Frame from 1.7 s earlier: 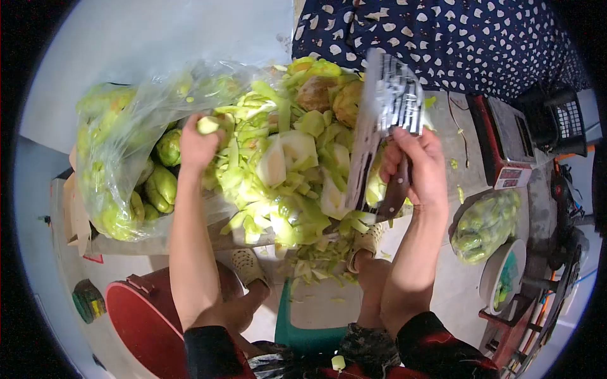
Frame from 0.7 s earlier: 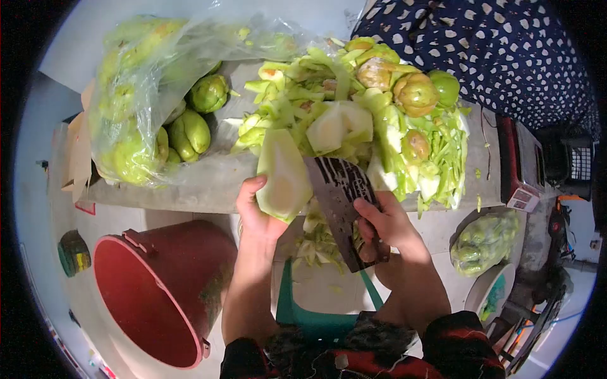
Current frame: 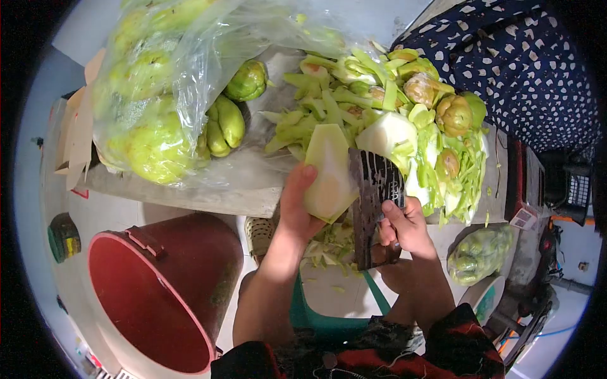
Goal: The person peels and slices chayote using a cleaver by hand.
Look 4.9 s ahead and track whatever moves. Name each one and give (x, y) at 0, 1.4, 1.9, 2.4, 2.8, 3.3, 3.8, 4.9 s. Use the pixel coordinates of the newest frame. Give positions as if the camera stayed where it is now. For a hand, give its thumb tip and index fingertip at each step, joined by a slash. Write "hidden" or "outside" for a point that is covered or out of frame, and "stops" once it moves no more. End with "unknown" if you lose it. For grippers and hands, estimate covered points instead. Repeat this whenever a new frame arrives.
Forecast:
cleaver with patterned blade: (376, 204) (384, 183) (343, 232) (343, 211) (339, 199) (374, 186) (393, 191) (389, 199)
peeled chayote half: (329, 174) (330, 165) (318, 164) (339, 169) (344, 169) (345, 154) (354, 164) (338, 164)
left hand: (307, 169)/(330, 154) (304, 149)/(332, 135) (284, 176)/(304, 129) (305, 181)/(333, 140) (311, 176)/(335, 141) (356, 160)/(349, 129) (363, 168)/(356, 130) (306, 139)/(342, 117)
right hand: (383, 203)/(387, 220) (393, 188)/(392, 204) (357, 262)/(361, 244) (362, 245)/(366, 232) (358, 243)/(366, 227) (383, 219)/(389, 213) (404, 214)/(404, 198) (400, 208)/(405, 214)

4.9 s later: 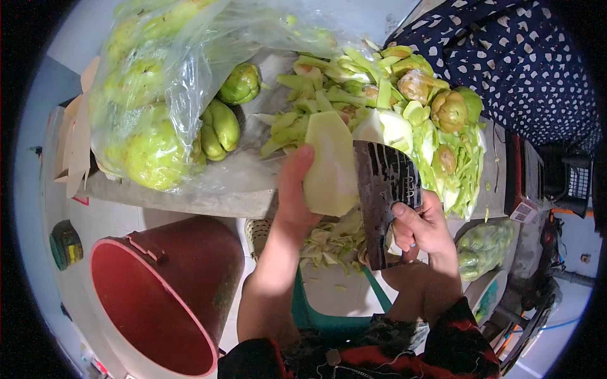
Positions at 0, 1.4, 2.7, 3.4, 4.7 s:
cleaver with patterned blade: (384, 197) (395, 193) (396, 184) (390, 180) (426, 211)
peeled chayote half: (331, 165) (332, 163) (352, 174) (356, 172) (306, 159)
left hand: (298, 141)/(334, 117) (299, 145)/(330, 122) (330, 156)/(360, 151) (342, 158)/(362, 137) (303, 151)/(305, 122)
right hand: (395, 206)/(401, 212) (402, 204)/(410, 214) (400, 197)/(407, 212) (391, 192)/(396, 206) (408, 222)/(424, 231)

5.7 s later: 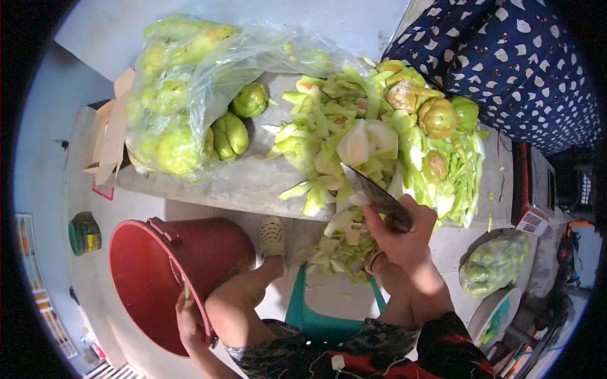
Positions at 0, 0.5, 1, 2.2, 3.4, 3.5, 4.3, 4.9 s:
cleaver with patterned blade: (377, 197) (373, 205) (385, 209) (438, 184) (431, 208) (438, 224) (478, 227) (480, 198)
whole green chayote: (230, 135) (230, 135) (219, 131) (222, 135) (233, 130) (235, 129) (439, 215) (440, 224)
left hand: (189, 295)/(189, 282) (254, 181)/(252, 152) (245, 136)/(242, 116) (242, 146)/(241, 115) (247, 147)/(245, 121) (254, 141)/(249, 113) (413, 249)/(411, 175) (403, 263)/(421, 176)
right hand: (368, 211)/(382, 217) (369, 216)/(392, 219) (395, 228)/(410, 223) (441, 203)/(444, 199) (438, 245)/(443, 224) (444, 255)/(449, 233) (473, 248)/(480, 249) (478, 226)/(485, 227)

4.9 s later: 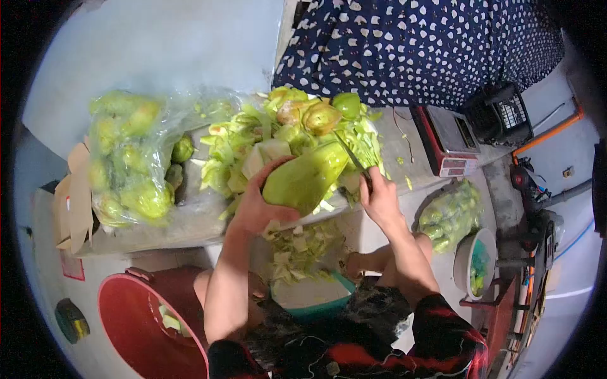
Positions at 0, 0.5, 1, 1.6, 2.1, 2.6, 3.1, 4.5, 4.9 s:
cleaver with patterned blade: (353, 158) (353, 160) (338, 191) (344, 185) (354, 163) (318, 209) (327, 193) (325, 196) (315, 205)
whole green chayote: (304, 179) (275, 161) (296, 196) (308, 194) (273, 198) (289, 194) (293, 197) (263, 166) (263, 167)
left hand: (297, 215)/(291, 159) (234, 165)/(247, 140) (297, 194)/(292, 169) (318, 215)/(298, 168) (243, 199)/(264, 161) (302, 201)/(276, 166) (305, 209)/(286, 166) (234, 165)/(257, 149) (232, 157)/(258, 143)
right hand: (362, 178)/(368, 177) (360, 177)/(368, 180) (351, 208)/(354, 194) (354, 193)/(358, 190) (358, 180)/(365, 181) (337, 222)/(335, 208) (344, 209)/(345, 200) (330, 208)/(337, 194) (320, 219)/(328, 198)

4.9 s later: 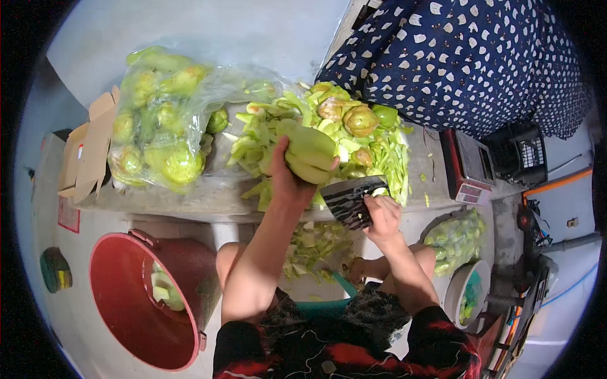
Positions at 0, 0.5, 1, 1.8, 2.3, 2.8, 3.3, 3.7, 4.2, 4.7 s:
cleaver with patterned blade: (353, 201) (343, 196) (353, 181) (352, 193) (360, 180) (361, 196) (359, 181) (353, 196) (353, 201) (362, 143)
whole green chayote: (309, 153) (319, 156) (312, 161) (318, 168) (333, 182) (332, 178) (337, 193) (333, 201) (331, 213) (326, 204)
left hand: (282, 137)/(309, 129) (303, 146)/(325, 145) (292, 145)/(311, 142) (300, 150)/(321, 148) (322, 166)/(337, 160) (321, 162)/(334, 156) (327, 177)/(339, 166) (316, 181)/(343, 179) (313, 201)/(340, 191) (307, 199)/(331, 189)
right hand: (354, 215)/(367, 197) (357, 204)/(358, 193) (360, 203)/(366, 182) (367, 210)/(369, 196) (369, 196)/(372, 189) (368, 208)/(371, 199) (371, 208)/(376, 198) (370, 219)/(376, 215) (375, 227)/(383, 218) (365, 157)/(365, 144)

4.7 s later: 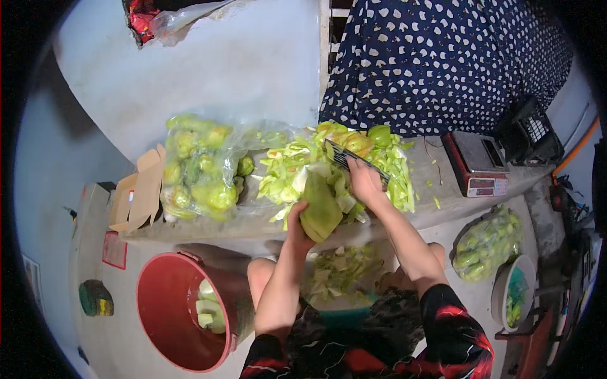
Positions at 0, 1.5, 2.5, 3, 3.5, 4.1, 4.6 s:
cleaver with patterned blade: (353, 162) (341, 173) (341, 173) (338, 173) (344, 191) (330, 245) (339, 235)
whole green chayote: (320, 207) (302, 206) (297, 202) (296, 203) (298, 205) (312, 219) (318, 225)
left hand: (302, 202)/(324, 196) (280, 198)/(300, 188) (278, 195)/(298, 187) (275, 200)/(297, 189) (278, 197)/(302, 188) (290, 220)/(310, 209) (301, 221)/(324, 213)

